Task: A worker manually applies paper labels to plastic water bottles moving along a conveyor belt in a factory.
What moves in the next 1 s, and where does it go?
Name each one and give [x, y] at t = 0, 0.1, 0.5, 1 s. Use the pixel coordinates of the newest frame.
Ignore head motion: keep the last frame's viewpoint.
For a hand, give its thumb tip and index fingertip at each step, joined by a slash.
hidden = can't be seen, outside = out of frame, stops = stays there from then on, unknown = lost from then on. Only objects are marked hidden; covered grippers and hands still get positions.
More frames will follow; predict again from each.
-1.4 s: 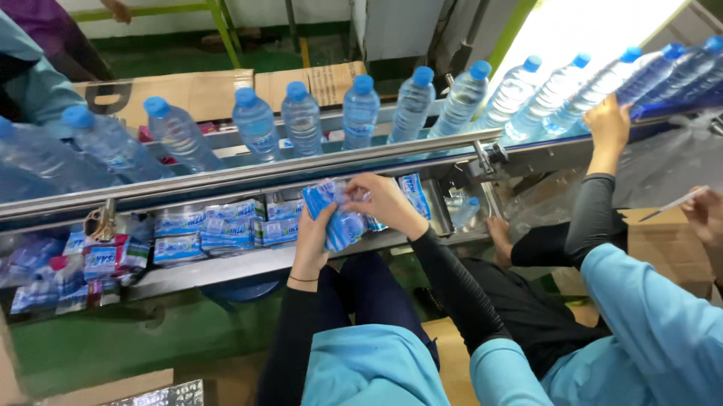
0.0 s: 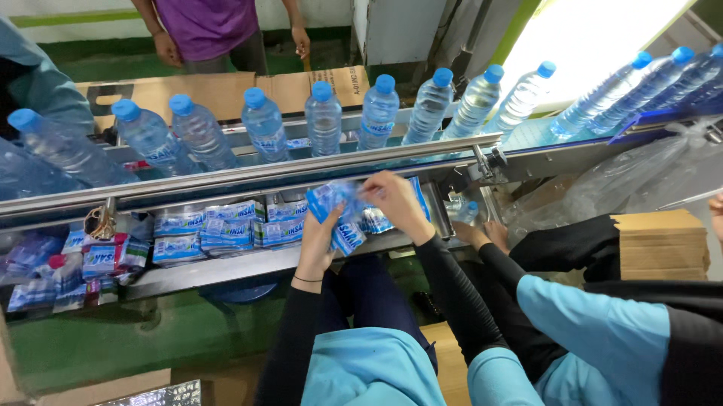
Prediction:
stack of blue bottle labels: [338, 221] [338, 220] [340, 240] [334, 226]
single blue sleeve label: [345, 200] [345, 199] [466, 60] [413, 119]
left hand: [343, 205]/[333, 200] [343, 203]/[328, 197] [339, 226]/[319, 213] [344, 223]/[332, 206]
right hand: [354, 209]/[356, 200] [360, 210]/[359, 206] [451, 61]/[452, 66] [403, 141]/[426, 119]

